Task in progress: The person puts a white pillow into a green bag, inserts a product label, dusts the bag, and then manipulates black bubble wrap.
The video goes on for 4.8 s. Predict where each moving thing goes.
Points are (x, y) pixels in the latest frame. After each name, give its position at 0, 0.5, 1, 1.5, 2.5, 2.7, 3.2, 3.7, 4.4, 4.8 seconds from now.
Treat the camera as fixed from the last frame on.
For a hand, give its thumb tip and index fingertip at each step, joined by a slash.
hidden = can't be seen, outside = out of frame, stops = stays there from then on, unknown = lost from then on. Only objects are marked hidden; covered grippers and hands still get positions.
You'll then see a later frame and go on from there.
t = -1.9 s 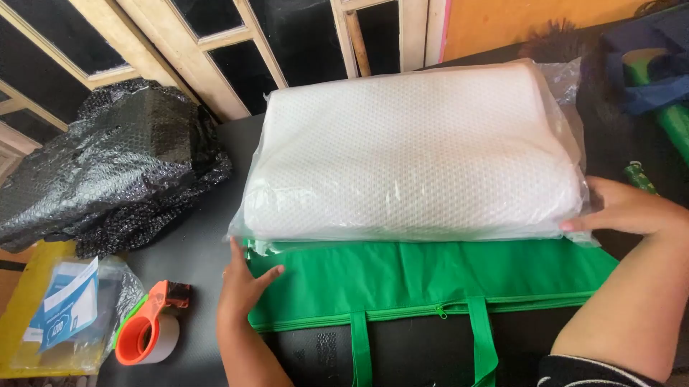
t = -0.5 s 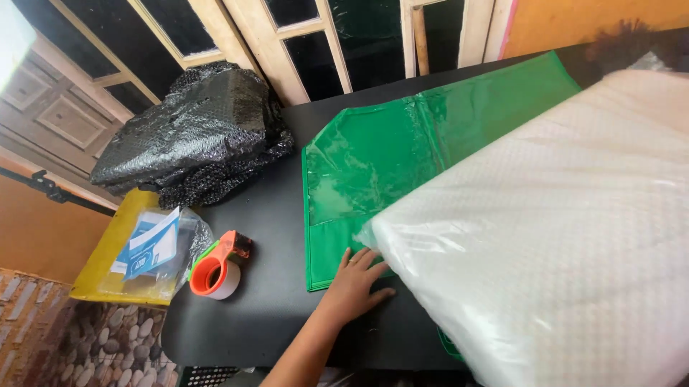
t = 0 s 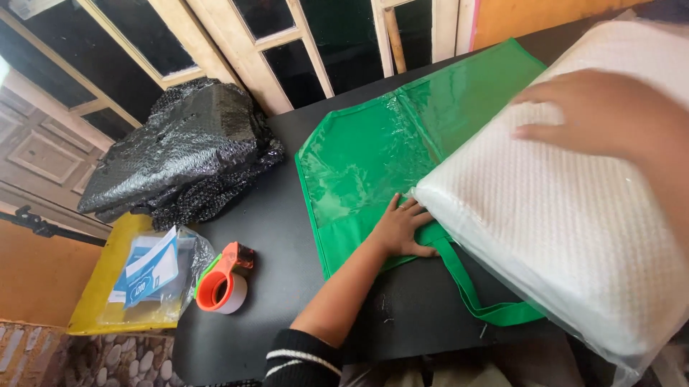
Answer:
white pillow in clear plastic: (571, 193) (564, 191) (569, 237) (570, 232) (615, 244) (606, 236) (588, 221) stops
green zip bag with clear window: (409, 161) (404, 160) (369, 143) (358, 147) (370, 182) (364, 193) (359, 198) (361, 197) stops
left hand: (438, 258)/(439, 214) (434, 249)/(436, 210) (393, 172)/(375, 158) (378, 192)/(397, 165) (385, 205)/(392, 230) (362, 225)/(337, 214) (450, 228)/(450, 224) (429, 240)/(430, 244) (292, 341)/(297, 340) (312, 328)/(306, 328)
right hand: (517, 136)/(515, 108) (445, 189)/(472, 193) (521, 310)/(540, 312) (529, 223)/(562, 242) (624, 206)/(667, 236) (556, 219)/(595, 225) (465, 226)/(467, 223) (466, 238)/(472, 227) (468, 240)/(467, 224) (468, 240)/(465, 223)

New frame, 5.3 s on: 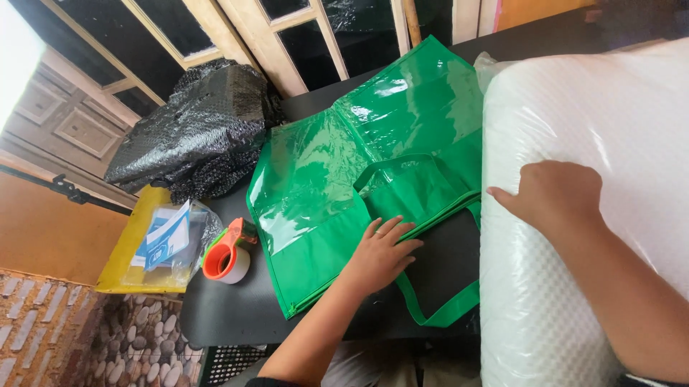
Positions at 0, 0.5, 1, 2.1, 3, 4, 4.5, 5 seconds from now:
white pillow in clear plastic: (592, 215) (612, 200) (634, 232) (546, 186) (546, 186) (523, 191) (547, 187) (542, 185)
green zip bag with clear window: (371, 177) (364, 161) (376, 137) (372, 142) (374, 138) (359, 143) (371, 141) (368, 140)
left hand: (412, 257)/(417, 241) (442, 198)/(454, 178) (448, 156)/(447, 149) (405, 231)/(390, 190) (372, 270)/(374, 265) (371, 263)/(375, 262) (393, 268)/(389, 267) (390, 271)/(386, 270)
right hand: (501, 190)/(533, 193) (499, 213)/(525, 232) (482, 218)/(496, 229) (457, 112)/(465, 120) (429, 173)/(456, 165) (371, 297)/(383, 264) (398, 329)/(406, 274) unknown

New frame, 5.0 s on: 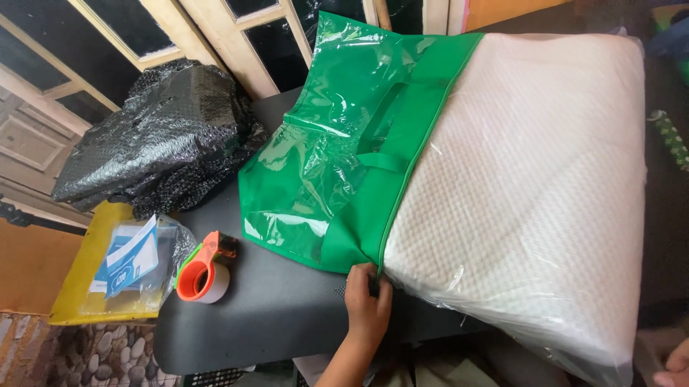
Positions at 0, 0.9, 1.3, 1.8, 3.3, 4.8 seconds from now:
white pillow in clear plastic: (522, 183) (476, 151) (450, 152) (448, 152) (435, 265) (428, 247)
green zip bag with clear window: (350, 145) (337, 148) (341, 144) (338, 150) (408, 184) (428, 253)
left hand: (380, 278)/(377, 277) (384, 274)/(382, 274) (404, 284)/(404, 278) (399, 268)/(367, 288) (248, 296)/(241, 313) (258, 341)/(232, 320)

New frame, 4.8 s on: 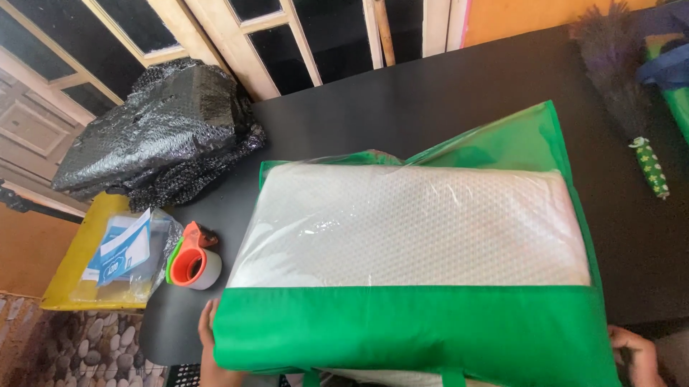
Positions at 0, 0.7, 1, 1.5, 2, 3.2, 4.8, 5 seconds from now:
white pillow in clear plastic: (415, 258) (415, 183) (412, 177) (397, 141) (398, 136) (395, 142) stops
green zip bag with clear window: (415, 263) (416, 191) (420, 186) (398, 156) (405, 157) (400, 163) stops
blue and white product label: (125, 248) (125, 248) (125, 248) (125, 248) (125, 248) (123, 246) (148, 230) (261, 223)
left hand: (243, 340)/(219, 318) (301, 285)/(255, 242) (293, 264)/(258, 234) (276, 219)/(252, 198) (265, 225)/(251, 207) (162, 248)/(165, 248) (139, 249)/(135, 253) (277, 256)/(274, 256)
right hand: outside/(670, 320) (575, 213)/(575, 217) (569, 226)/(587, 175) (541, 185)/(542, 169) (567, 175)/(577, 159) unknown

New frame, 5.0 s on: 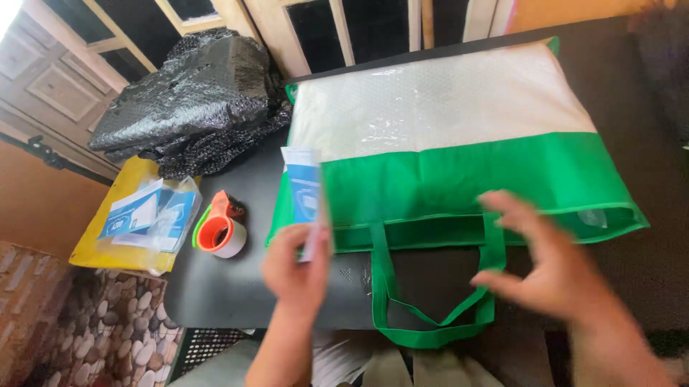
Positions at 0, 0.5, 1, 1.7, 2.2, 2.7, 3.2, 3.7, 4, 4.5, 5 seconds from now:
blue and white product label: (305, 199) (608, 257) (490, 264) (440, 135) (422, 107) stops
left hand: (320, 233)/(316, 233) (429, 324)/(425, 283) (405, 327)/(386, 292) (379, 363)/(377, 318) (317, 271)/(313, 251) (275, 234)/(279, 237) (277, 234)/(275, 239) (278, 235)/(274, 240) (276, 234)/(274, 240) (270, 231)/(270, 237) (263, 229)/(263, 235)
right hand: (479, 283)/(490, 200) (637, 287)/(681, 248) (518, 265)/(520, 238) (435, 249)/(449, 208) (405, 197)/(410, 178) (295, 281)/(307, 273) (278, 249)/(292, 247) (282, 247)/(293, 241) (279, 247)/(292, 236) (284, 245)/(287, 247) (442, 240)/(440, 244)

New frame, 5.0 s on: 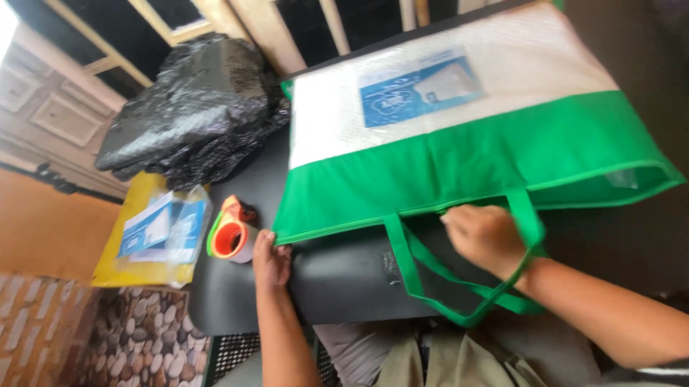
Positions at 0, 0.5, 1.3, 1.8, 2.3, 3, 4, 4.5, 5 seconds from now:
green zip bag with clear window: (458, 129) (447, 143) (447, 139) (448, 138) (447, 140) (440, 141) stops
feather duster with green handle: outside outside outside outside (372, 123) (376, 85) (428, 138) (444, 101) (508, 31)
left hand: (273, 233)/(273, 239) (264, 238)/(263, 248) (260, 250)/(259, 256) (264, 244)/(263, 253) (266, 241)/(268, 246) (247, 219)/(246, 217) (273, 174)/(266, 155) (308, 166)/(300, 147) (308, 165)/(299, 148)
right hand: (456, 223)/(454, 227) outside outside outside (472, 119)/(466, 105) (460, 103)/(460, 89) (562, 108)/(550, 103) (597, 101)/(583, 94) (616, 73)/(610, 72)

